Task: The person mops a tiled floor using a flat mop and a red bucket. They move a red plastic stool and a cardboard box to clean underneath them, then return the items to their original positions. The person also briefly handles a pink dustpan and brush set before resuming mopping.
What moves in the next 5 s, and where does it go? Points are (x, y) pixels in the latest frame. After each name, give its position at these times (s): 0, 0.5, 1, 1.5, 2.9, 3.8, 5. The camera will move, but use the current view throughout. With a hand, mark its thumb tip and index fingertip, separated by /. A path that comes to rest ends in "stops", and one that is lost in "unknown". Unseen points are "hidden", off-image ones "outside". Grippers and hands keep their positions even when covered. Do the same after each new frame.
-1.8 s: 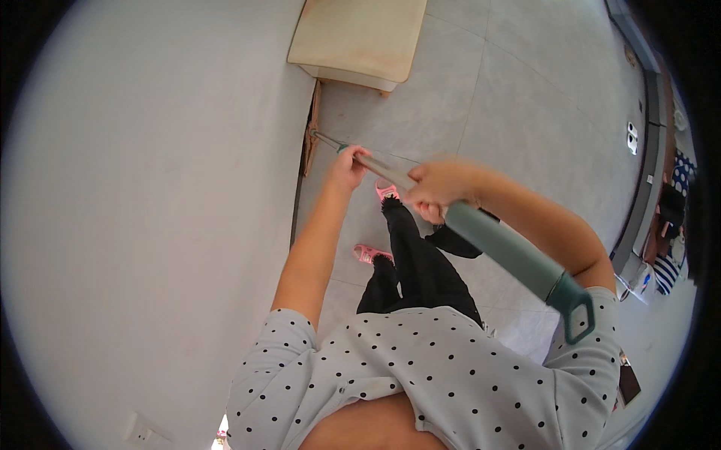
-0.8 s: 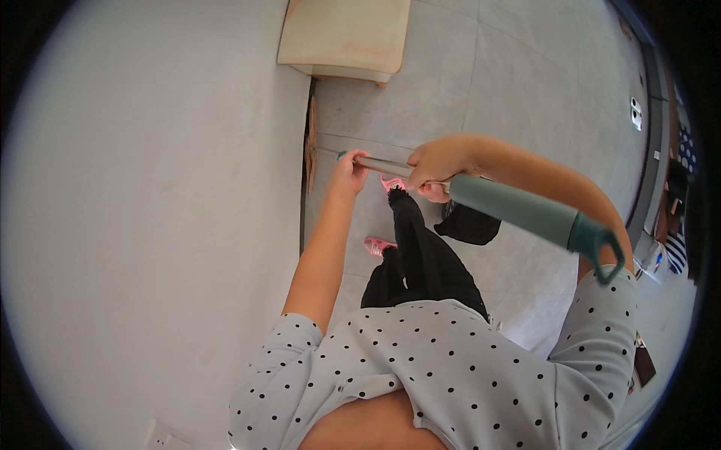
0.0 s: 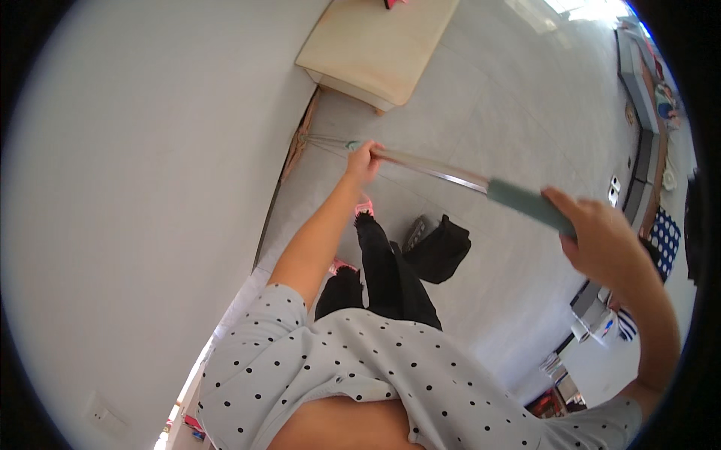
flat mop with green grip: (377, 152) (358, 200) (320, 296) (302, 339) (281, 386) (270, 365) (190, 365)
left hand: (374, 144)/(376, 147) (362, 190)/(364, 193) (325, 272)/(326, 276) (303, 314)/(302, 317) (308, 374)/(309, 373) (313, 380)/(319, 384) (208, 359)/(210, 359)
right hand: (575, 240)/(558, 196) (550, 272)/(531, 239) (437, 370)/(422, 351) (386, 405)/(375, 390) (339, 427)/(333, 419) (327, 409)/(324, 398) (215, 381)/(212, 375)

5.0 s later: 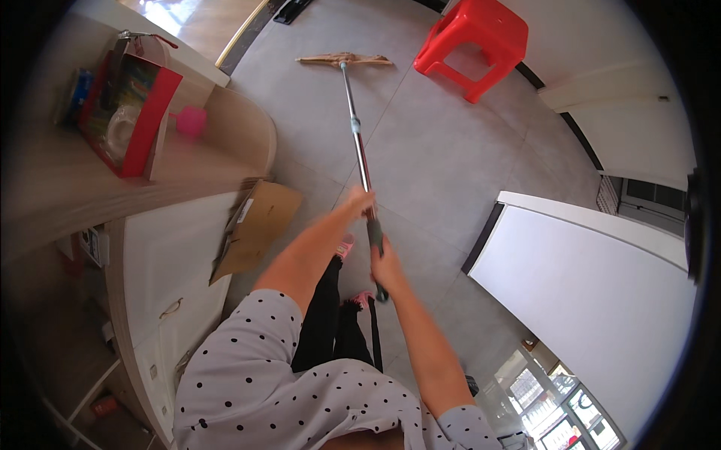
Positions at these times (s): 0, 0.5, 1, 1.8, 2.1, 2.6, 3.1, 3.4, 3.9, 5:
flat mop with green grip: (357, 135) (377, 240) (343, 205) (344, 142) (355, 180) (389, 346) (382, 281) (368, 268) (359, 245) (360, 239)
flattened cardboard box: (257, 228) (257, 228) (257, 228) (257, 228) (257, 228) (257, 228) (257, 228) (257, 228) (260, 227) (283, 144)
left hand: (377, 197)/(374, 202) (405, 304)/(400, 304) (358, 250)/(352, 247) (360, 190)/(355, 190) (370, 237)/(364, 242) (393, 404)/(386, 406) (388, 325)/(384, 325) (295, 307)/(294, 305) (236, 264)/(220, 253) (253, 138)/(239, 133)
right hand: (377, 252)/(382, 238) (414, 381)/(424, 362) (380, 336)/(384, 318) (375, 268)/(377, 249) (381, 303)/(387, 287) (389, 443)/(396, 431) (393, 389)/(399, 375) (386, 362)/(388, 355) (373, 369)/(376, 362) (362, 371)/(364, 365)

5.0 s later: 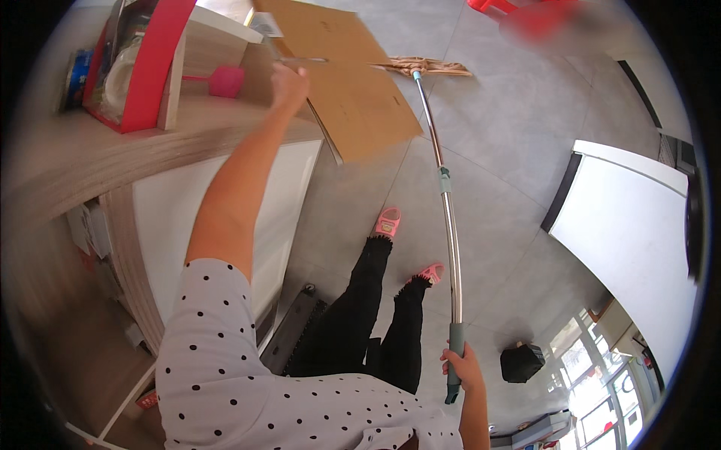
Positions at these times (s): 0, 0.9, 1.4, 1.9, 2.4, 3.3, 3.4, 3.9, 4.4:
flat mop with green grip: (445, 187) (447, 189) (446, 187) (443, 185) (406, 152) (424, 332) (425, 335) (471, 309) (529, 311)
flattened cardboard box: (340, 77) (282, 107) (263, 103) (271, 107) stops
left hand: (301, 72)/(283, 69) (260, 90)/(249, 85) (299, 134)/(297, 130) (332, 138)/(329, 137) (416, 173)/(398, 156) (430, 350)/(419, 330) (432, 349)/(423, 331) (368, 285)/(370, 279) (318, 305)/(320, 306)
right hand: (447, 352)/(449, 343) (445, 359)/(447, 348) (445, 359)/(448, 348) (441, 361)/(455, 344) (409, 317)/(400, 308) (419, 445)/(421, 444) (421, 445)/(422, 444) (451, 416)/(451, 414) (502, 406)/(495, 396)

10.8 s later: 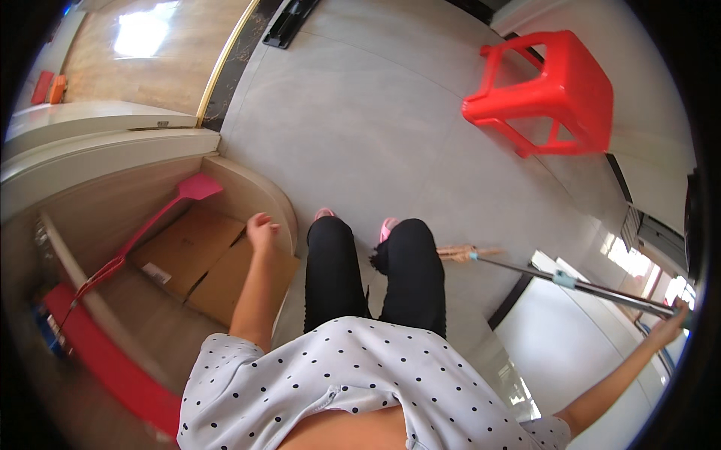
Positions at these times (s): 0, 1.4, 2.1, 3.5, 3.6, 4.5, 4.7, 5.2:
flat mop with green grip: (567, 280) outside (468, 300) (416, 406) (417, 403) (391, 419) (376, 427) (409, 438)
left hand: (264, 220)/(264, 213) (496, 425)/(495, 426) (500, 269)/(499, 280) (403, 439)/(397, 444) (404, 435)/(399, 440) (355, 438)/(351, 434) (337, 444)/(338, 441) (386, 435)/(376, 437)

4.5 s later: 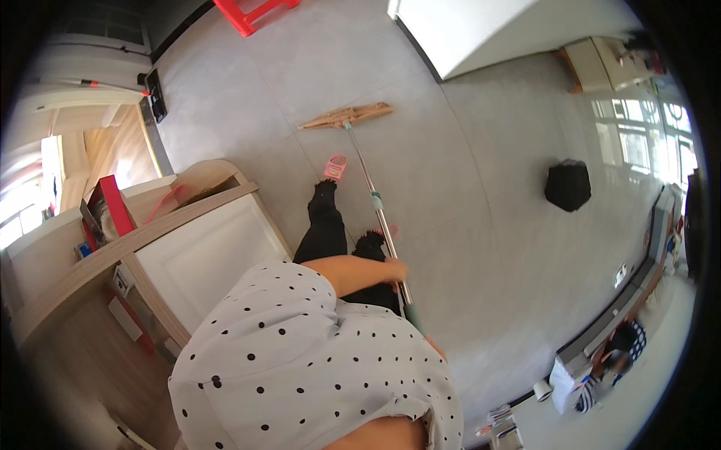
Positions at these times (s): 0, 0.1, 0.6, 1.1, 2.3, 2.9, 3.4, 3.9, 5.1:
flat mop with green grip: (377, 205) (397, 240) (412, 203) (439, 249) (459, 276) (436, 199) (423, 218) (401, 243) (376, 236)
left hand: (402, 281)/(396, 281) (411, 316)/(411, 312) (427, 246)/(421, 259) (454, 313)/(447, 323) (477, 315)/(475, 311) (447, 247)/(448, 249) (455, 256)/(450, 254) (449, 294)/(449, 289) (441, 260)/(438, 260)
right hand: (429, 333)/(420, 327) (440, 363)/(431, 357) (455, 321)/(443, 312) (475, 368)/(465, 360) (501, 381)/(499, 369) (475, 312)/(476, 294) (492, 323)/(491, 305) (482, 325)/(481, 309) (485, 302)/(479, 283)

